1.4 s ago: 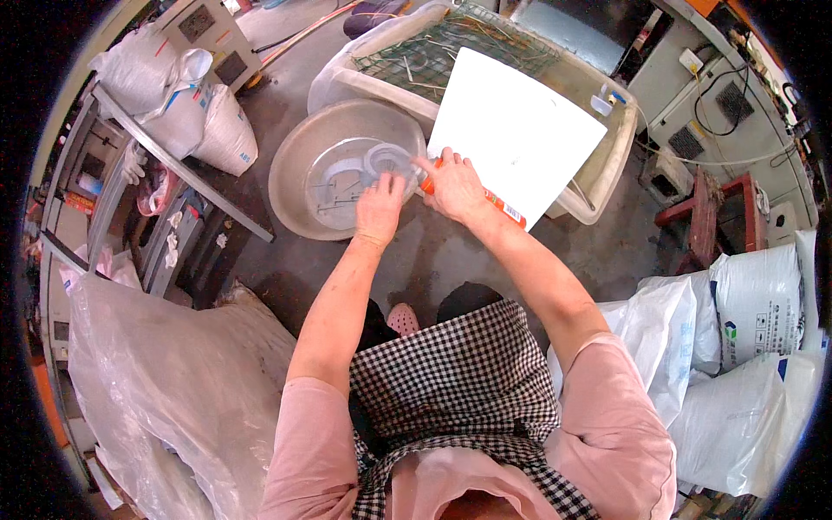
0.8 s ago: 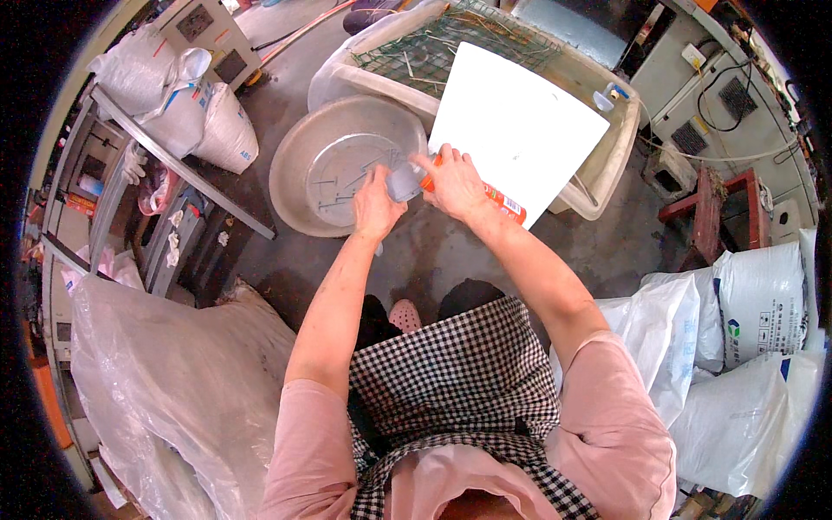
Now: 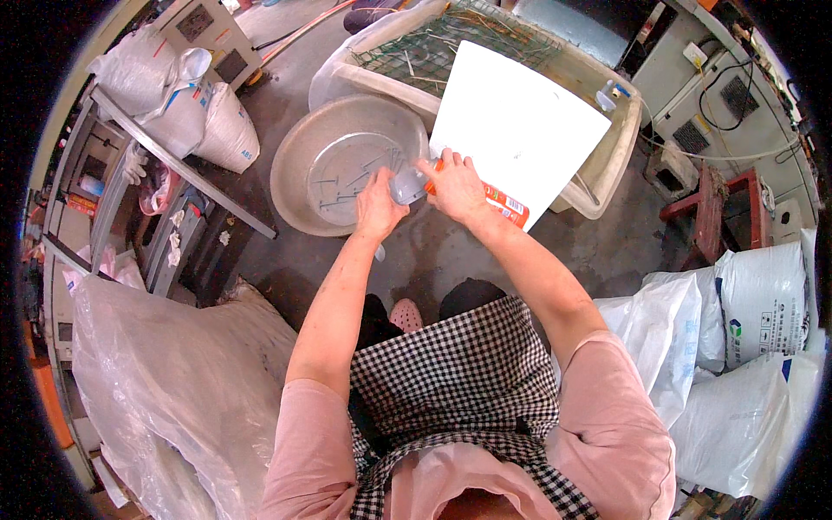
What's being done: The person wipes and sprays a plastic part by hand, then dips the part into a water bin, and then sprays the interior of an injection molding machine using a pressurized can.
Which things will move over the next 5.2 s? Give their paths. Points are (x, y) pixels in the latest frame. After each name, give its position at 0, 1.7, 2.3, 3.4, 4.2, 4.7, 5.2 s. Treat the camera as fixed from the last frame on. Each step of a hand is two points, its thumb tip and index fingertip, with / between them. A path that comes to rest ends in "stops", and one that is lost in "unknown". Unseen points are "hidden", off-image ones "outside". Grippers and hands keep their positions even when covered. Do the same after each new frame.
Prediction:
gray plastic jug top with handle and spout: (408, 185) (396, 175) (362, 186) (376, 181) (382, 184) (364, 186) (348, 184)
orange spray can: (485, 196) (431, 236) stops
small beige rag: hidden (363, 200) (329, 184) (334, 177) (355, 169) (303, 180) (319, 182)
left hand: (403, 205)/(392, 176) (360, 184)/(350, 158) (335, 194)/(326, 183) (335, 189)/(329, 172) (361, 190)/(360, 168) (312, 190)/(308, 171) (385, 212)/(387, 189)
right hand: (433, 195)/(419, 162) (422, 182)/(412, 152) (386, 192)/(371, 160) (396, 194)/(389, 156) (394, 189)/(388, 161) (396, 194)/(384, 159) (387, 196)/(374, 163)

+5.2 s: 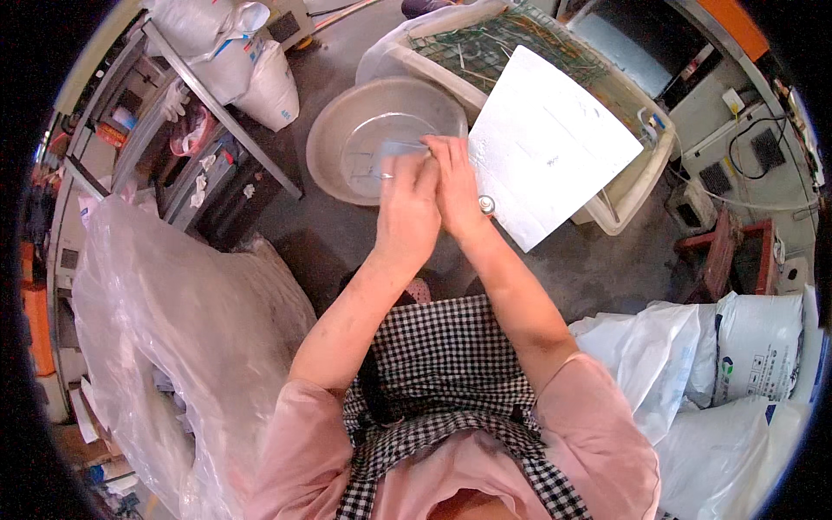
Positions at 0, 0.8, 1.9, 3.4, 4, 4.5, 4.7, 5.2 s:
gray plastic jug top with handle and spout: (400, 155) (426, 169) (453, 168) (493, 210) (488, 206) (506, 214) (501, 211) (506, 202)
small beige rag: (381, 143) (399, 151) (444, 164) hidden (454, 156) (492, 200) stops
left hand: (434, 185)/(442, 164) (402, 183)/(410, 151) (427, 187)/(445, 164) (477, 200)/(484, 185) (441, 171)/(446, 146) (490, 204)/(482, 191) (476, 172)/(463, 173) (489, 204)/(432, 207)
right hand: (433, 173)/(430, 140) (435, 183)/(430, 145) (446, 170)/(440, 142) (459, 172)/(434, 153) (451, 175)/(430, 163) (471, 172)/(449, 153) (468, 176)/(447, 156) (476, 175)/(457, 156)

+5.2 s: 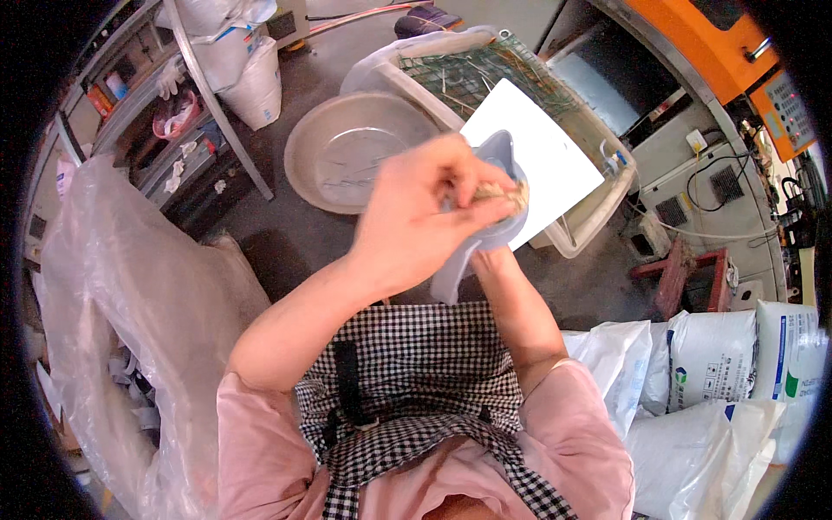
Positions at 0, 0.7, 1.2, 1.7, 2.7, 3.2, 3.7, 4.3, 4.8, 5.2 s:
gray plastic jug top with handle and spout: (494, 208) (494, 202) (475, 195) (465, 200) (441, 177) (414, 182) (404, 198) (405, 193) (405, 197) (404, 202)
orange spray can: (454, 233) (454, 233) (454, 233) (454, 233) (454, 233) (454, 233) (448, 228) (455, 197) (450, 209) (433, 205)
small beige rag: (504, 195) (483, 177) (460, 166) (433, 168) (367, 179) (389, 200) hidden hidden hidden hidden
left hand: (496, 200)/(453, 196) (472, 193)/(484, 163) (450, 178)/(446, 172) (433, 166)/(433, 151) (369, 166)/(373, 163) (411, 208)/(393, 177) (402, 218)/(383, 204) (404, 212)/(385, 200) (400, 219)/(384, 201) (399, 223)/(384, 206)
right hand: (472, 182)/(455, 165) (468, 180)/(458, 158) (438, 175)/(468, 151) (433, 185)/(467, 152) (446, 165)/(465, 150) (427, 194)/(439, 168) (436, 243)/(454, 210) (441, 199)/(467, 164) (427, 211)/(424, 178) (423, 216)/(414, 186)

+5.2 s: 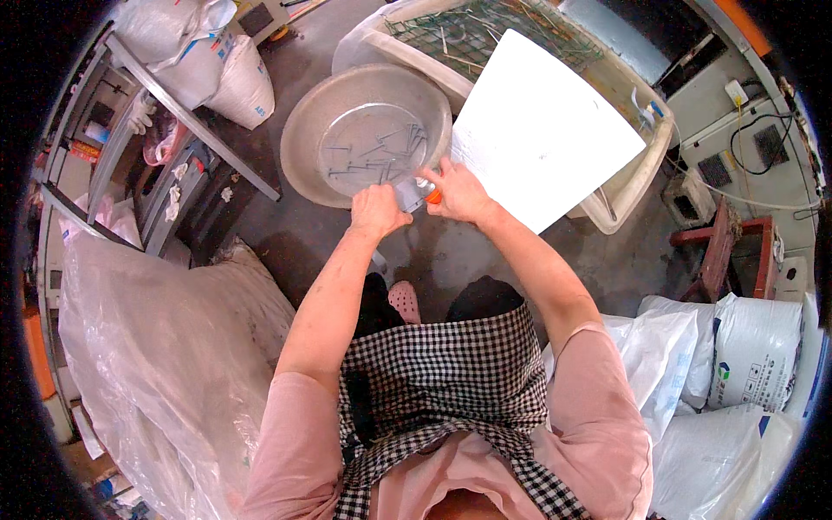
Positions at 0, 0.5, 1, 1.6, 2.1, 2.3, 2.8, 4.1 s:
gray plastic jug top with handle and spout: (408, 194) (409, 195) (413, 198) (406, 198) (419, 182) (424, 185) (418, 184) (404, 143)
orange spray can: (438, 198) (440, 195) (481, 199) (464, 197) (480, 230) (479, 237) stops
small beige rag: hidden hidden hidden hidden (397, 199) (400, 201) (380, 173) (428, 157)
left hand: (406, 218)/(387, 201) (404, 221)/(387, 201) (407, 222)/(390, 204) (403, 220)/(385, 202) (412, 207)/(397, 183) (413, 209)/(403, 177) (379, 167)/(376, 148) (426, 171)/(431, 154)
right hand: (432, 207)/(417, 173) (434, 205)/(420, 170) (437, 205)/(421, 175) (458, 205)/(462, 173) (469, 241)/(489, 213) (468, 232)/(494, 192) (440, 207)/(439, 164) (425, 186)/(443, 143)

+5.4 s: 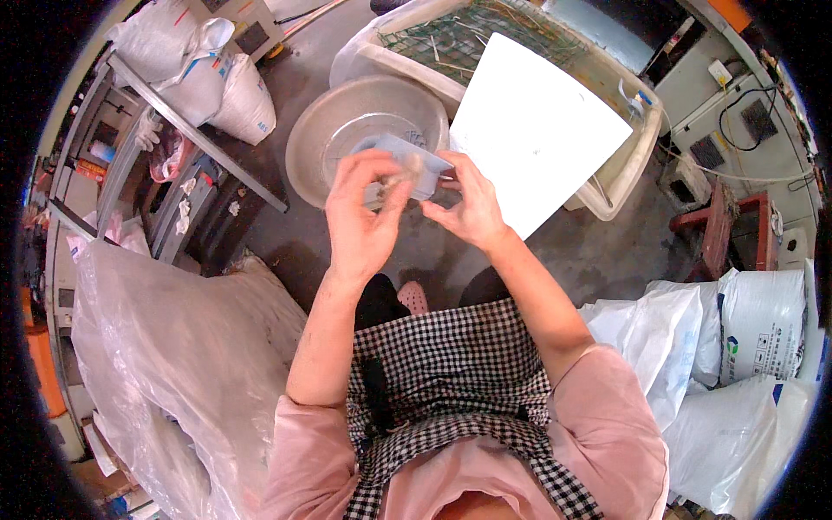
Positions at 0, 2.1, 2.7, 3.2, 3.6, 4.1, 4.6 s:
gray plastic jug top with handle and spout: (411, 166) (405, 171) (424, 157) (403, 163) (397, 163) (412, 161) (414, 146)
small beige rag: (406, 169) (414, 166) (350, 204) (362, 173) (358, 169) (364, 168) (401, 176)
left hand: (402, 186)/(394, 169) (416, 201)/(420, 169) (342, 202)/(347, 190) (347, 175)/(351, 167) (346, 174)/(353, 164) (350, 169)/(355, 161) (392, 192)/(391, 178)
right hand: (423, 204)/(438, 155) (429, 210)/(441, 158) (459, 191)/(454, 191) (434, 196)/(442, 149) (426, 195)/(439, 142) (439, 155)/(423, 153) (416, 179)/(455, 129)

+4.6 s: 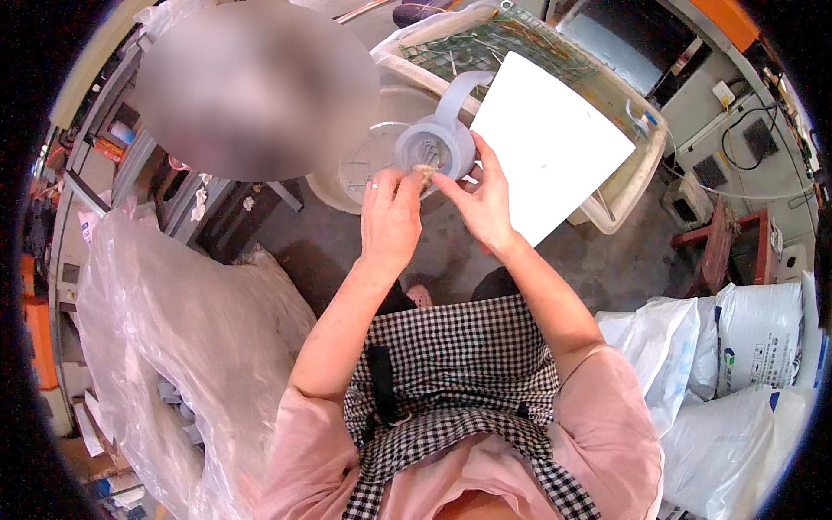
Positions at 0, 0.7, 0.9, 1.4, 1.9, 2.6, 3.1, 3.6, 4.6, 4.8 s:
gray plastic jug top with handle and spout: (435, 149) (448, 145) (440, 152) (439, 174) (440, 161) (703, 271) (747, 334) (720, 410) hidden hidden
small beige rag: (422, 174) (390, 178) (404, 187) (256, 216) hidden hidden hidden hidden hidden hidden
left hand: (414, 188)/(414, 175) (383, 190)/(383, 181) (390, 197)/(390, 191) (248, 217)/(250, 213) (282, 190)/(281, 194) (473, 283)/(473, 266) (590, 219)/(582, 208) (660, 261)/(649, 249) (682, 236)/(673, 229) (654, 228)/(644, 216)
right hand: (436, 179)/(473, 137) (450, 164)/(481, 141) (444, 168)/(474, 148) (446, 181)/(461, 174) (444, 175)/(464, 161) (713, 295)/(712, 289) (754, 359)/(741, 353) (722, 426)/(706, 428) outside (614, 497)/(605, 497)

